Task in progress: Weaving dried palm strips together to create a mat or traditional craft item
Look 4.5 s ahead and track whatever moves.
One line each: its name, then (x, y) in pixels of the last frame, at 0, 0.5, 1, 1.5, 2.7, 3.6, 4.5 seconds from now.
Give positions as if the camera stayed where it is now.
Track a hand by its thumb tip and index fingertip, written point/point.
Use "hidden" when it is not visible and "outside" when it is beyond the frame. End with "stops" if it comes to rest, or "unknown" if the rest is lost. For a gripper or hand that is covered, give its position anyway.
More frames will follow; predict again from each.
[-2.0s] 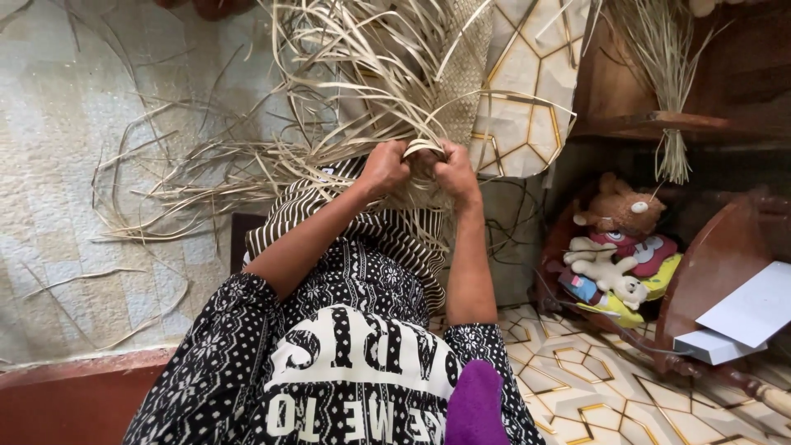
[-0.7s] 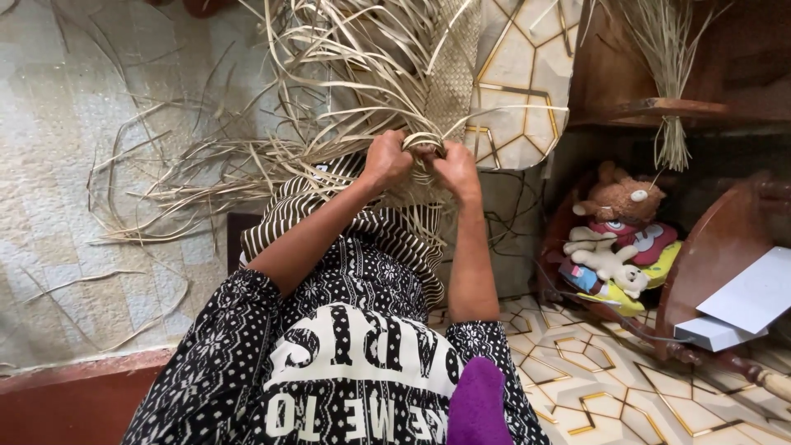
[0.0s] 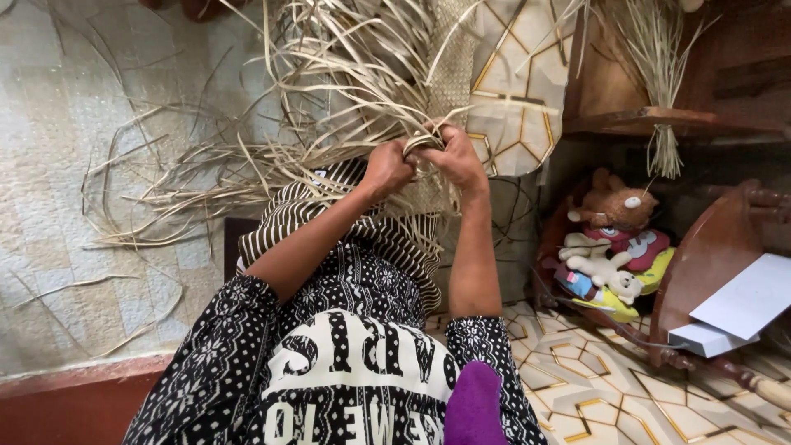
left hand: (413, 165)/(415, 168) (412, 160)/(407, 166) (416, 156)/(419, 154) (416, 153)/(415, 156) (417, 151)/(423, 138) (409, 152)/(409, 150) (411, 159)/(411, 149)
right hand: (414, 156)/(414, 145) (426, 153)/(425, 152) (429, 163)/(440, 167) (436, 165)/(433, 165) (436, 150)/(418, 133) (423, 155)/(432, 129) (405, 165)/(411, 153)

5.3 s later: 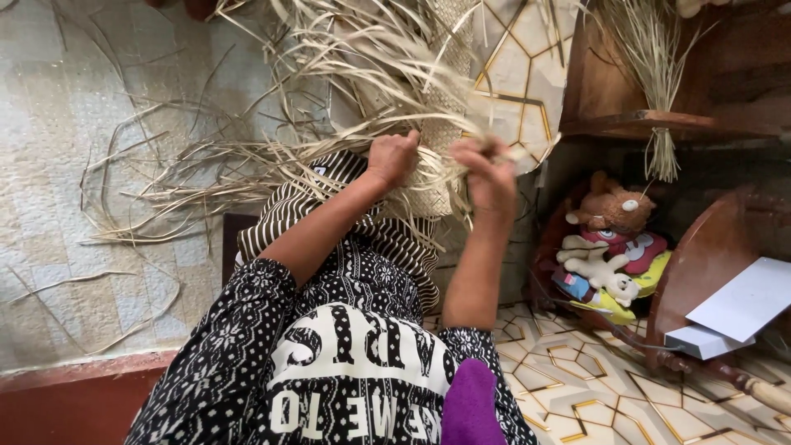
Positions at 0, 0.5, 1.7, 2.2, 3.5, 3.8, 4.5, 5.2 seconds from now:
partly woven palm mat with loose strips: (426, 98) (434, 100) (462, 57) (499, 97) (489, 96) (485, 102) (474, 104) (476, 106)
left hand: (412, 154)/(410, 146) (412, 155)/(414, 148) (416, 157)/(416, 153) (438, 164)/(437, 152) unknown
right hand: (461, 161)/(473, 158) (625, 302)/(599, 296) (510, 29)/(522, 38) (547, 114)/(545, 114) (397, 171)/(440, 151) (398, 170)/(440, 153) (403, 168)/(441, 151) (408, 168)/(440, 152)

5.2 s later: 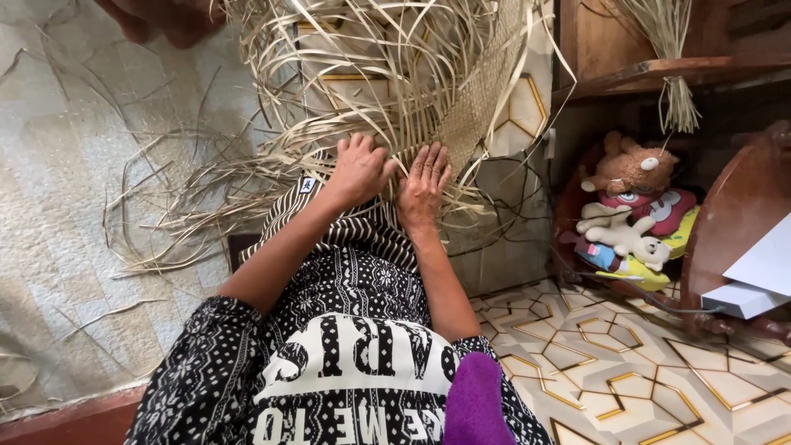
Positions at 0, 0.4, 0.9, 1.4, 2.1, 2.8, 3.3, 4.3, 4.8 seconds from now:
partly woven palm mat with loose strips: (455, 94) (445, 106) (445, 110) (435, 83) (434, 79) stops
left hand: (392, 166)/(381, 163) (393, 161)/(390, 168) (391, 168)/(377, 171) (379, 165)/(367, 161) (394, 171)/(400, 156) (404, 163)/(414, 139) (414, 161)/(413, 143) (409, 156)/(408, 149) (373, 147)/(391, 129)
right hand: (395, 168)/(425, 146) (422, 218)/(441, 196) (440, 209)/(445, 219) (408, 141)/(406, 129) (414, 145)/(414, 135) (416, 141)/(418, 137) (411, 143)/(417, 142) (396, 147)/(401, 148) (295, 240)/(287, 225)

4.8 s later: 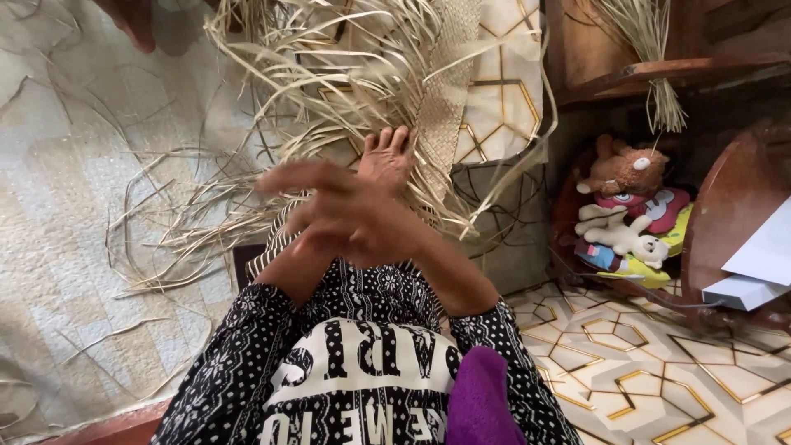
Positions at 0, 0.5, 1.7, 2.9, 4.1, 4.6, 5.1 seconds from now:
partly woven palm mat with loose strips: (430, 84) (424, 82) (423, 71) (420, 70) (495, 107) (488, 100) (487, 95)
left hand: (370, 154)/(386, 136) (408, 169)/(406, 150) (402, 168)/(409, 144) (389, 155)/(403, 139) (419, 156)/(441, 151) (422, 166)/(433, 152) (416, 183)/(414, 183)
right hand: (295, 243)/(287, 229) (442, 89)/(444, 83) (435, 63)/(436, 33) outside/(461, 6) (556, 103)/(566, 105) (517, 92)/(523, 90) (434, 107)/(450, 77)

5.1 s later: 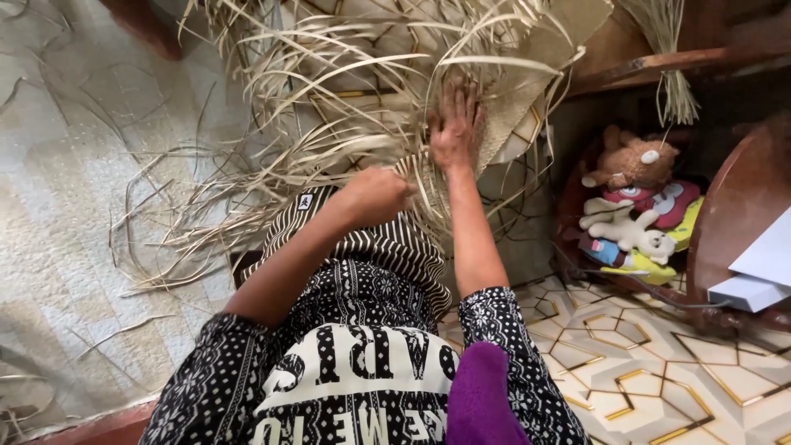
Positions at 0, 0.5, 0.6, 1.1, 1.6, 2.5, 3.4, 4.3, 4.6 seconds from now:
partly woven palm mat with loose strips: (482, 101) (467, 100) (466, 102) (452, 109) (447, 108) (440, 108) stops
left hand: (410, 193)/(408, 192) (400, 162)/(397, 156) (394, 164)/(384, 163) (389, 169)/(387, 169) (383, 174)/(388, 173) (380, 175)/(389, 173) (392, 169)/(379, 172) (396, 170)/(392, 173) (396, 171)/(391, 178)
right hand: (429, 113)/(446, 82) (446, 132)/(449, 127) (437, 144)/(440, 141) (446, 145)/(446, 144) (404, 139)/(402, 136) (384, 152)/(386, 148) (399, 187)/(398, 184) (397, 167)/(394, 166) (397, 157)/(396, 153)

